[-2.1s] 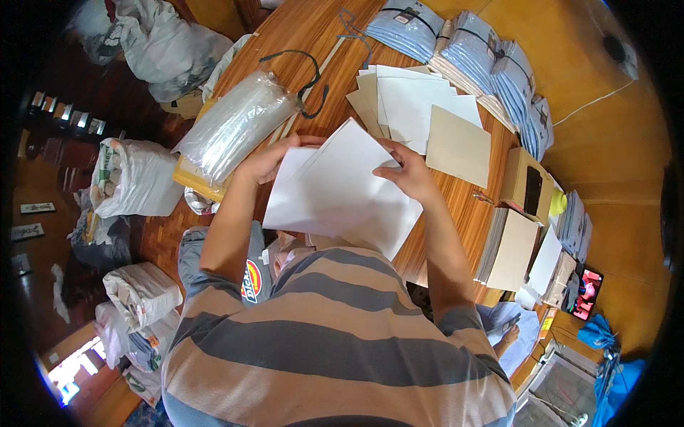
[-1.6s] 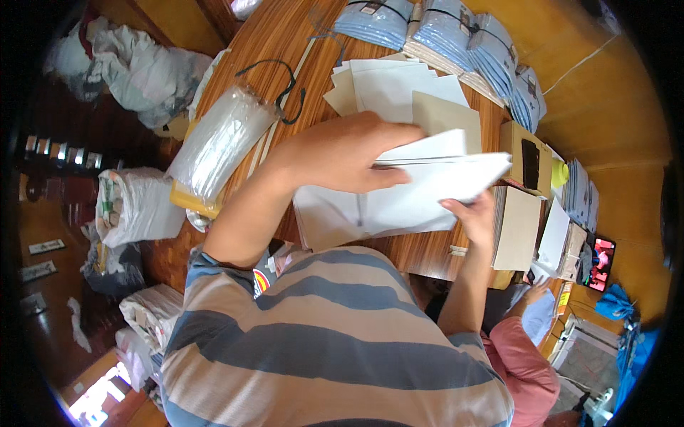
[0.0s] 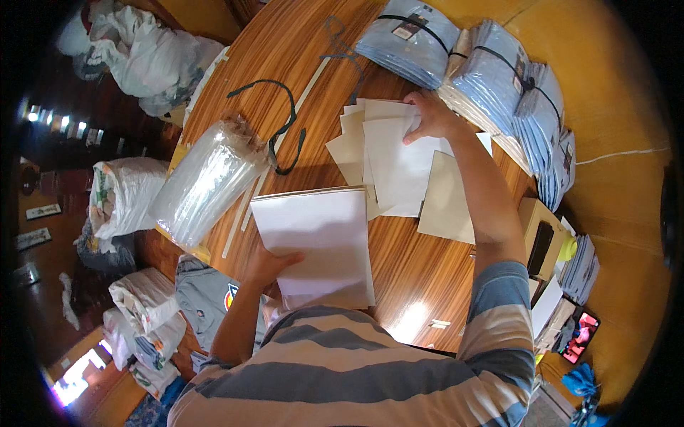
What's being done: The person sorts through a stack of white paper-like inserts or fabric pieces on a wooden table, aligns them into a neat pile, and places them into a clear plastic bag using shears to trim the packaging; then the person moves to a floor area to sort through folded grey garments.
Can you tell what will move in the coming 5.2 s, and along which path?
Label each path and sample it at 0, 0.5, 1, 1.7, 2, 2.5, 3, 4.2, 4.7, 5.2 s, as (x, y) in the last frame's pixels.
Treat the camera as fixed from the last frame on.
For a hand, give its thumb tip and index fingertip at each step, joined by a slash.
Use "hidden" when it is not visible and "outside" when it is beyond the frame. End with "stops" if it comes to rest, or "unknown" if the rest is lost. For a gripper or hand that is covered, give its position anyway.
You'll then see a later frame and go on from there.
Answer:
stack of white cardboard inserts: (317, 240) (321, 240) (325, 242) (330, 245) (325, 244) (326, 243) (322, 241) (315, 245) (331, 246) (335, 252)
white cardboard sheets: (401, 162) (406, 132) hidden hidden hidden hidden hidden hidden hidden hidden
tan-backed cardboard sheets: (348, 152) (348, 152) (348, 152) (365, 154) (368, 158) (376, 159) (374, 164) (379, 149) (424, 135) (324, 274)
left hand: (299, 258)/(285, 235) (302, 243)/(292, 228) (298, 238)/(294, 214) (299, 247)/(299, 224) (296, 246)/(297, 222) (295, 242)/(299, 218) (289, 237)/(290, 215) (278, 237)/(283, 216) (296, 235)/(301, 217) (297, 232)/(305, 214)
right hand: (411, 142)/(410, 107) (444, 122)/(451, 109) (369, 224)/(379, 217) (398, 221)/(387, 163) (391, 199)/(390, 177) (380, 214)/(386, 174) (377, 216)/(385, 172) (383, 188)/(381, 168) (490, 155)/(500, 146) (392, 238)/(409, 215)

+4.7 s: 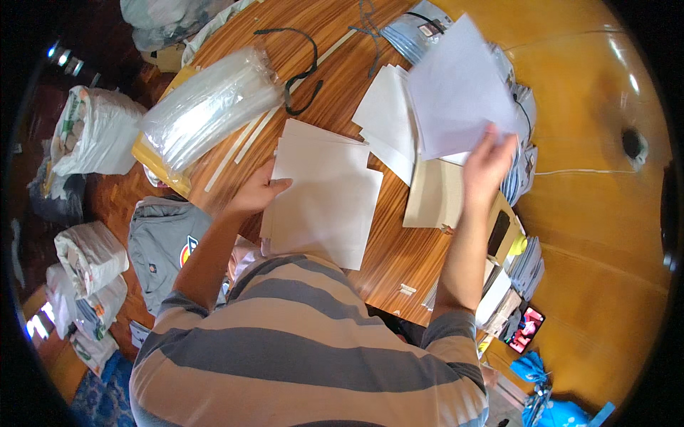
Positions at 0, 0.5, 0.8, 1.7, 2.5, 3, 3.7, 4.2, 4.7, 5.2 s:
tan-backed cardboard sheets: (460, 94) (323, 207) hidden hidden hidden hidden hidden hidden hidden hidden
tan square cardboard sheet: (433, 195) (433, 195) (434, 194) (416, 190) (411, 190) hidden hidden hidden hidden hidden
fanned bunch of white sheets: (387, 120) (387, 120) (387, 120) (387, 120) (387, 120) (387, 120) (389, 125) (420, 103) (474, 141) (334, 211)
left hand: (290, 177)/(295, 163) (291, 174)/(298, 161) (292, 179)/(296, 164) (289, 174)/(293, 165) (279, 158)/(285, 154) (295, 189)/(297, 159) (291, 196)/(280, 154) (294, 193)/(283, 148) (291, 166)/(290, 148) (296, 175)/(290, 159)
right hand: (486, 128)/(492, 125) (379, 195)/(397, 176) (399, 229)/(424, 205) (413, 182)/(432, 160) (390, 216)/(395, 206) (403, 149)/(409, 144) (414, 128)/(423, 106) (450, 109)/(459, 108) (492, 176)/(489, 178) (353, 209)/(359, 203)

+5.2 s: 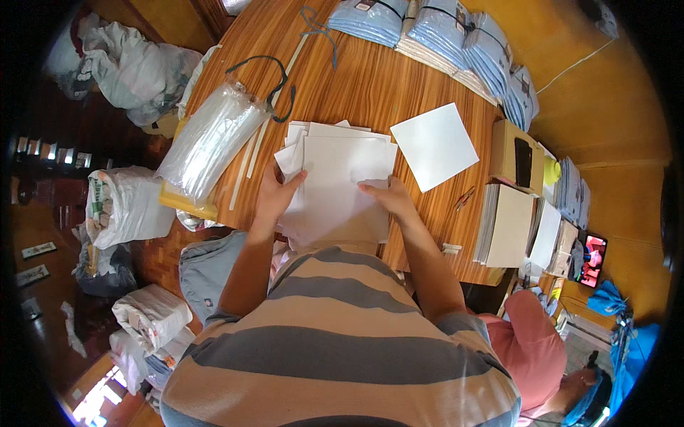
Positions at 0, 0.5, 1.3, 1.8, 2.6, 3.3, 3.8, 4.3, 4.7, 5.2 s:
stack of white cardboard inserts: (337, 184) (336, 179) (360, 180) (341, 141) (327, 149) (370, 168) (380, 169) (378, 176) (371, 174) (350, 185)
left hand: (302, 171)/(294, 161) (304, 174)/(296, 160) (335, 192)/(324, 161) (311, 137)/(296, 118) (304, 142)/(295, 136) (344, 177)/(320, 134) (356, 174)/(326, 131) (338, 169)/(326, 141) (342, 182)/(333, 161) (315, 192)/(307, 190)
right hand: (367, 184)/(373, 179) (364, 189)/(368, 181) (379, 204)/(393, 179) (365, 138)/(384, 134) (347, 137)/(364, 136) (389, 193)/(401, 176) (427, 208)/(433, 163) (437, 186)/(430, 160) (385, 199)/(394, 179) (372, 200)/(383, 213)

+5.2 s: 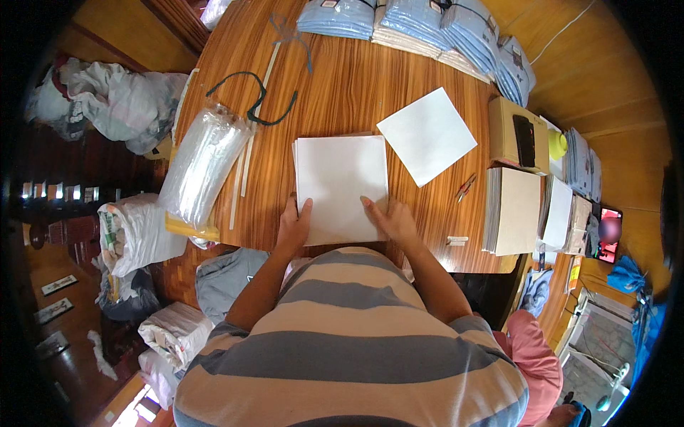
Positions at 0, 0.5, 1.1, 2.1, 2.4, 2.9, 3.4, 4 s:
stack of white cardboard inserts: (342, 189) (336, 194) (347, 192) (359, 179) (360, 178) (369, 228) (367, 223) (408, 197)
single white square sheet: (426, 136) (424, 134) (447, 105) (376, 211) (366, 199) hidden hidden hidden
left hand: (308, 202)/(302, 200) (303, 214)/(294, 208) (309, 216)/(299, 208) (319, 210)/(308, 180) (333, 209)/(323, 179) (322, 248)/(315, 181) (337, 233)/(332, 193) (393, 211)/(387, 210)
right hand: (365, 202)/(381, 212) (450, 145)/(479, 134) (514, 114)/(525, 107) (397, 200)/(408, 177) (393, 202)/(407, 184) (436, 270)/(432, 215) (424, 253)/(416, 210) (460, 206)/(457, 214)

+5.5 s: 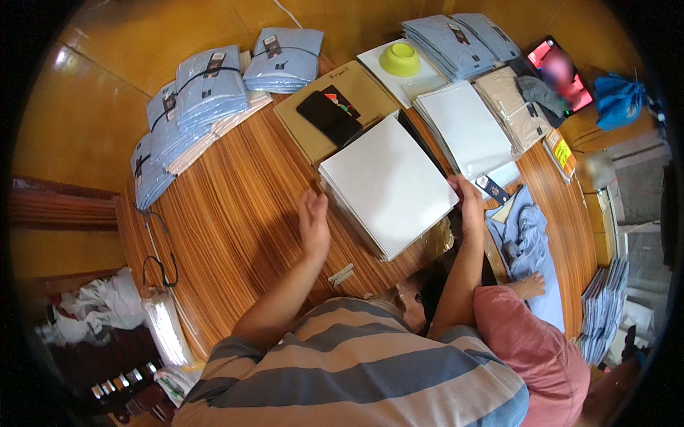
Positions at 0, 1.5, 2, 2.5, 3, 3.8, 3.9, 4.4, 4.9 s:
stack of white cardboard inserts: (387, 184) (362, 199) stops
clear bag of plastic strips: (168, 331) (168, 331) (168, 331) (175, 321) (161, 316) (149, 342) stops
small thread snips: hidden hidden (293, 210) (270, 226) stops
left hand: (326, 195)/(315, 189) (240, 316)/(224, 312) (210, 332)/(190, 330) (162, 322)/(163, 313) (170, 342)/(147, 329) (148, 343)/(133, 331) (148, 340)/(134, 329) (148, 343)/(136, 327) (150, 338)/(134, 319)
right hand: (463, 174)/(451, 175) (329, 233)/(312, 220) (304, 210)/(302, 196) (218, 310)/(221, 296) (178, 334)/(172, 302) (145, 338)/(141, 336) (147, 339)/(143, 337) (145, 339)/(139, 336) (149, 333)/(144, 330)

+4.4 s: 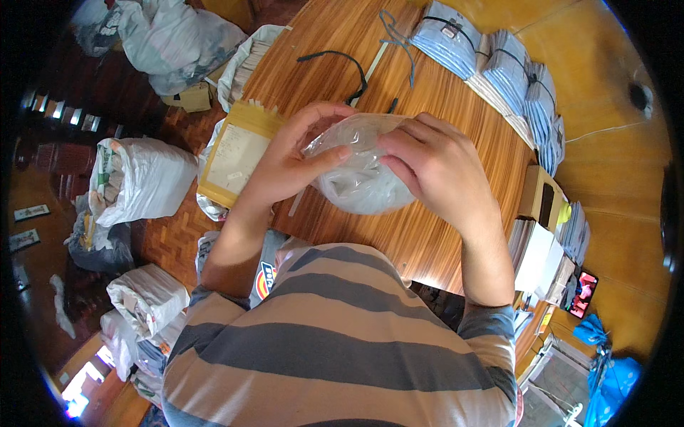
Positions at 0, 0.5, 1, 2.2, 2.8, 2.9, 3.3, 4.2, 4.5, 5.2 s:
clear bag of plastic strips: (361, 165) (363, 160) (372, 147) (365, 153) (317, 170) (314, 174) (315, 171) (313, 162) stops
dark green fabric strip: (359, 75) (359, 75) (359, 75) (359, 75) (359, 75) (359, 75) (353, 68) (287, 167) (296, 139) (85, 185)
blue fabric strip: (398, 41) (398, 41) (398, 41) (398, 41) (398, 41) (398, 41) (398, 41) (390, 100) (451, 107) (149, 144)
left hand: (349, 154)/(353, 112) (355, 152)/(370, 105) (385, 188)/(411, 144) (344, 211)/(312, 130) (293, 169)/(291, 151) (294, 168)/(292, 155) (284, 166)/(293, 153) (373, 189)/(348, 128) (317, 137)/(351, 128) (98, 181)/(109, 172)
right hand: (392, 161)/(391, 145) (387, 155)/(387, 143) (422, 163)/(435, 147) (378, 210)/(418, 146) (329, 179)/(345, 162) (333, 179)/(346, 163) (365, 110)/(368, 102) (419, 189)/(425, 185) (492, 154)/(501, 144) (362, 179)/(362, 174)

